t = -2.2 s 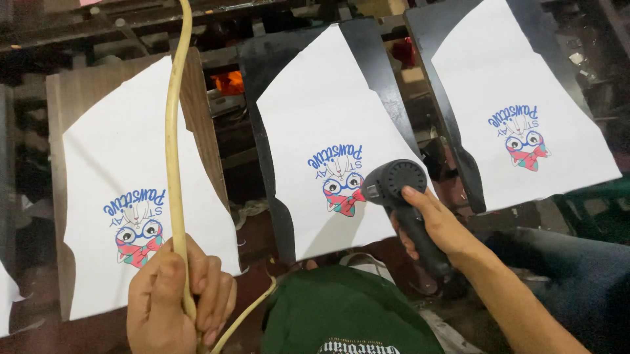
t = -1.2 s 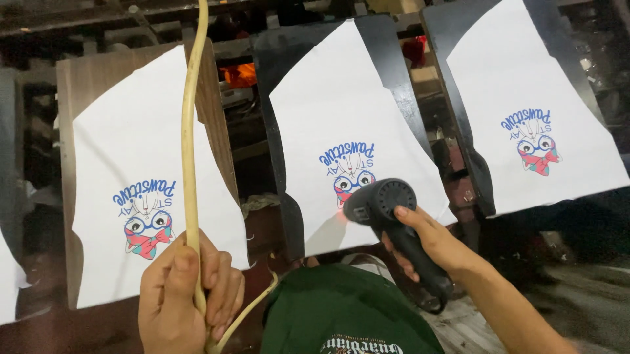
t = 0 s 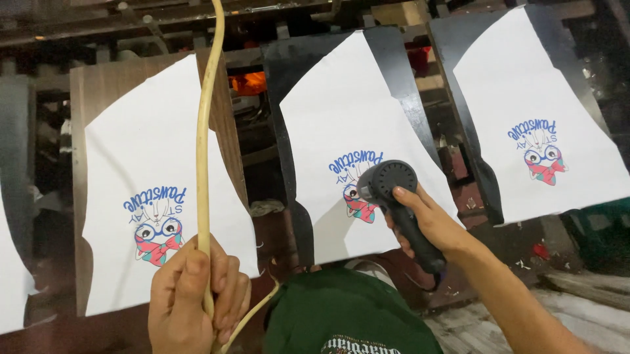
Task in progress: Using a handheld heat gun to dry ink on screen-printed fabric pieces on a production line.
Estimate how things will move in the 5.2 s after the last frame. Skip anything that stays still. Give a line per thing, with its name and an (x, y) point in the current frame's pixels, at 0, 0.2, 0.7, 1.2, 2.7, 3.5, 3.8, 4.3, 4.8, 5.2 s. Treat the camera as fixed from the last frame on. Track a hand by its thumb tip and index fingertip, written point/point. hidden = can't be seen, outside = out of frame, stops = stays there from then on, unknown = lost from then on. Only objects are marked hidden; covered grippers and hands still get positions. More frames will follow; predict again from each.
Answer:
black heat gun: (396, 199) (392, 197) (388, 189) (390, 170) (442, 171) (176, 234) (162, 211) (135, 201) (143, 211) (128, 232)
thick yellow power cable: (203, 177) (195, 177) (209, 166) (214, 157) hidden outside outside outside outside outside
left hand: (198, 251)/(220, 287) (192, 251)/(214, 291) (206, 240)/(226, 280) (211, 232)/(228, 272) unknown
right hand: (395, 188)/(388, 194) (396, 183)/(389, 223) (390, 174)/(387, 212) (393, 154)/(382, 198) (440, 165)/(445, 152) (181, 259)/(180, 241) (160, 231)/(163, 210) (133, 223)/(138, 206) (138, 231)/(146, 214) (125, 251)/(136, 233)

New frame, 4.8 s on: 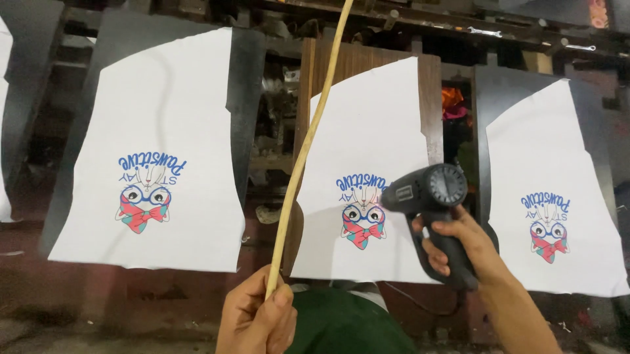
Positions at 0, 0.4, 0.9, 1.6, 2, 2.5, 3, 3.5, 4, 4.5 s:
black heat gun: (433, 206) (411, 222) (394, 198) (431, 196) (416, 209) (437, 216) (421, 209) (398, 226) (406, 228) (394, 234)
thick yellow power cable: (297, 172) (303, 160) (307, 158) (303, 146) (302, 149) (306, 148) (308, 151) (302, 153) (303, 158) (307, 162)
left hand: (289, 287)/(279, 311) (291, 281)/(280, 300) (296, 274)/(288, 296) (289, 261)/(280, 285) (290, 263)/(281, 287) (291, 262)/(281, 285) (297, 261)/(288, 286) (293, 259)/(284, 284) (297, 261)/(285, 287) (299, 267)/(289, 293)
right hand: (431, 225)/(424, 208) (418, 241)/(410, 223) (396, 220)/(390, 201) (424, 216)/(421, 198) (412, 229)/(409, 207) (427, 239)/(425, 213) (411, 232)/(411, 205) (400, 247)/(392, 225) (403, 251)/(397, 227) (397, 257)/(387, 237)

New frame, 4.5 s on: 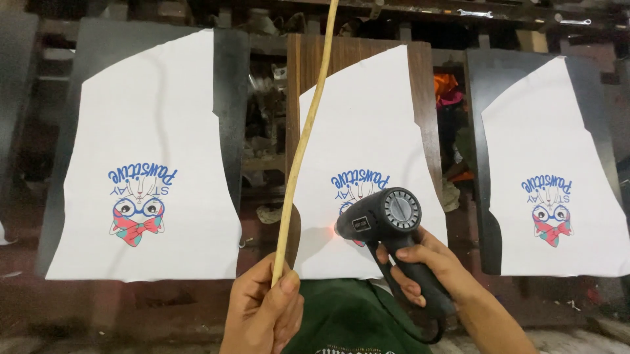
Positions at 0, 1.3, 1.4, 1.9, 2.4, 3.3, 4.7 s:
black heat gun: (392, 229) (401, 256) (404, 261) (421, 269) (411, 252) (436, 257) (427, 208)
thick yellow power cable: (296, 162) (305, 172) (307, 172) (315, 175) (310, 174) (312, 167) (297, 158)
left hand: (294, 271)/(285, 298) (305, 282)/(297, 307) (306, 283)/(298, 308) (312, 281)/(303, 306) (307, 282)/(299, 309) (306, 274)/(298, 300) (296, 268)/(288, 294)
right hand: (396, 252)/(386, 232) (400, 280)/(395, 252) (405, 284)/(396, 269) (421, 294)/(413, 264) (412, 274)/(401, 249) (436, 280)/(425, 256) (423, 233)/(417, 211)

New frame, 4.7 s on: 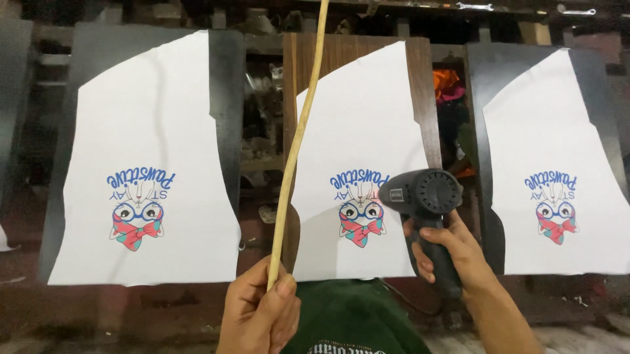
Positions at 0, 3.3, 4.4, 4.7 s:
black heat gun: (426, 208) hidden (171, 248) (160, 258)
thick yellow power cable: (291, 162) outside outside outside
left hand: (292, 274)/(284, 300) outside outside outside

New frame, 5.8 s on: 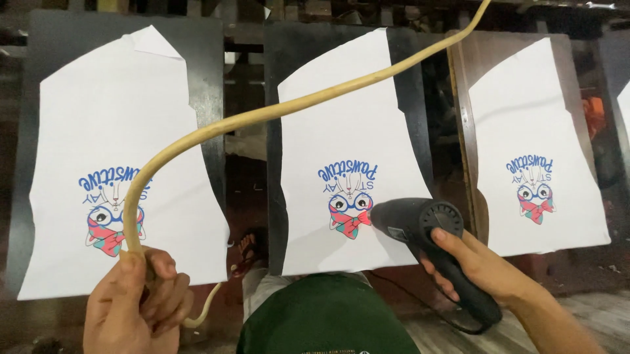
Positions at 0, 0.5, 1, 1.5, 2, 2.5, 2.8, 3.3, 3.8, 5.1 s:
black heat gun: (430, 237) (414, 246) (419, 263) (396, 232) (384, 247) (397, 226) (407, 230) (427, 243) (438, 223) (417, 213)
thick yellow power cable: (251, 117) (257, 117) (269, 139) (274, 138) (275, 138) (279, 140) (284, 131) (294, 128) (298, 123) (286, 127)
left hand: (131, 251)/(174, 271) (144, 256)/(186, 275) (152, 266)/(192, 285) (162, 264)/(201, 286) (166, 265)/(205, 285) (168, 263)/(207, 283) (175, 254)/(212, 277) (181, 246)/(216, 270) (186, 241)/(220, 265) (172, 250)/(209, 272)
right hand: (432, 232)/(429, 273) (421, 243)/(420, 282) (419, 258)/(425, 292) (397, 235)/(401, 267) (385, 241)/(396, 274) (393, 224)/(402, 254) (405, 231)/(416, 266) (427, 239)/(433, 271) (436, 217)/(437, 249) (420, 198)/(423, 237)

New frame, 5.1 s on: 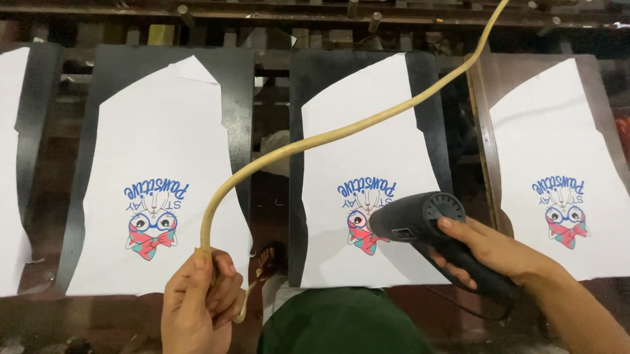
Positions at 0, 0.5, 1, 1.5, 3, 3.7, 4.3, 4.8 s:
black heat gun: (433, 229) (440, 195) (422, 228) (424, 201) (412, 225) (406, 232) (252, 241) hidden
thick yellow power cable: (307, 144) (307, 146) (308, 144) (307, 141) (312, 148) (318, 154) outside outside
left hand: (200, 253)/(232, 275) (196, 256)/(229, 277) (198, 252)/(231, 273) (201, 250)/(235, 272) (202, 255)/(235, 277) (214, 257)/(244, 274) outside outside
right hand: (436, 215)/(439, 254) (437, 185)/(440, 215) (426, 216)/(435, 250) (421, 196)/(427, 226) (409, 221)/(418, 247) (408, 234)/(395, 200) (264, 302)/(242, 329) unknown

